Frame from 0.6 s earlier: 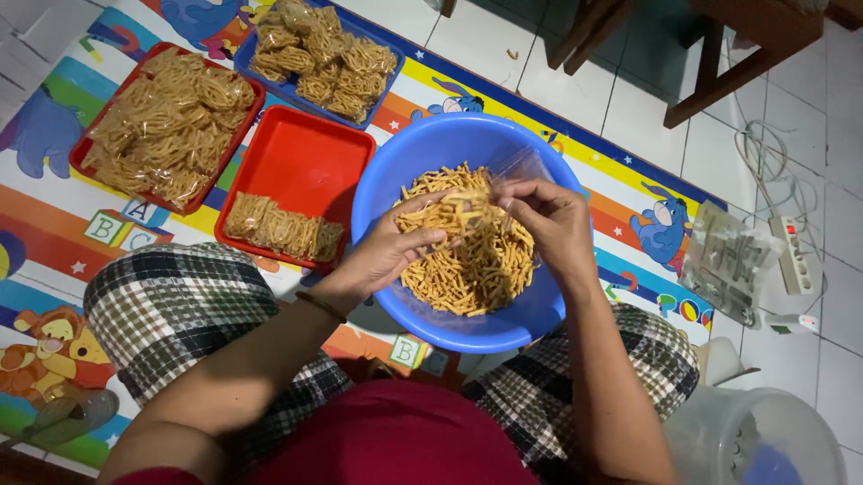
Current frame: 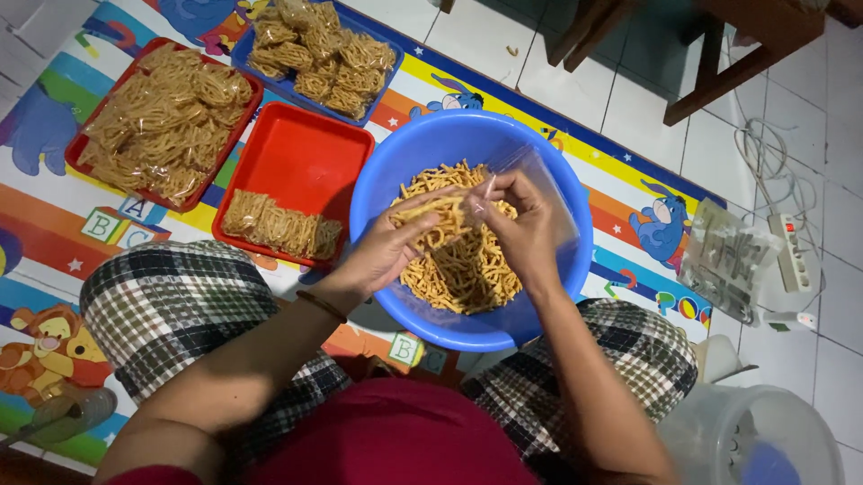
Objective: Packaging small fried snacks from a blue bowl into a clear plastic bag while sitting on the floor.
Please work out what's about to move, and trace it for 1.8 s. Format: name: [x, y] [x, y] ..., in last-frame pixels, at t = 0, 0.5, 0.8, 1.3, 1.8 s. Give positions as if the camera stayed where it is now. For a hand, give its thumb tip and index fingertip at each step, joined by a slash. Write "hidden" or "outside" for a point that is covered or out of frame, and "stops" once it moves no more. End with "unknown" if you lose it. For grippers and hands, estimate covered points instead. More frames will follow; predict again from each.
clear plastic bag of fried snacks: [437, 218] [434, 216] [440, 238] [412, 196] [429, 209]
left hand: [439, 219]/[448, 184] [426, 213]/[434, 191] [442, 247]/[455, 231] [414, 214]/[412, 199] [429, 230]/[430, 210]
right hand: [469, 204]/[483, 192] [465, 217]/[469, 195] [473, 214]/[469, 207] [495, 211]/[498, 204] [478, 212]/[477, 205]

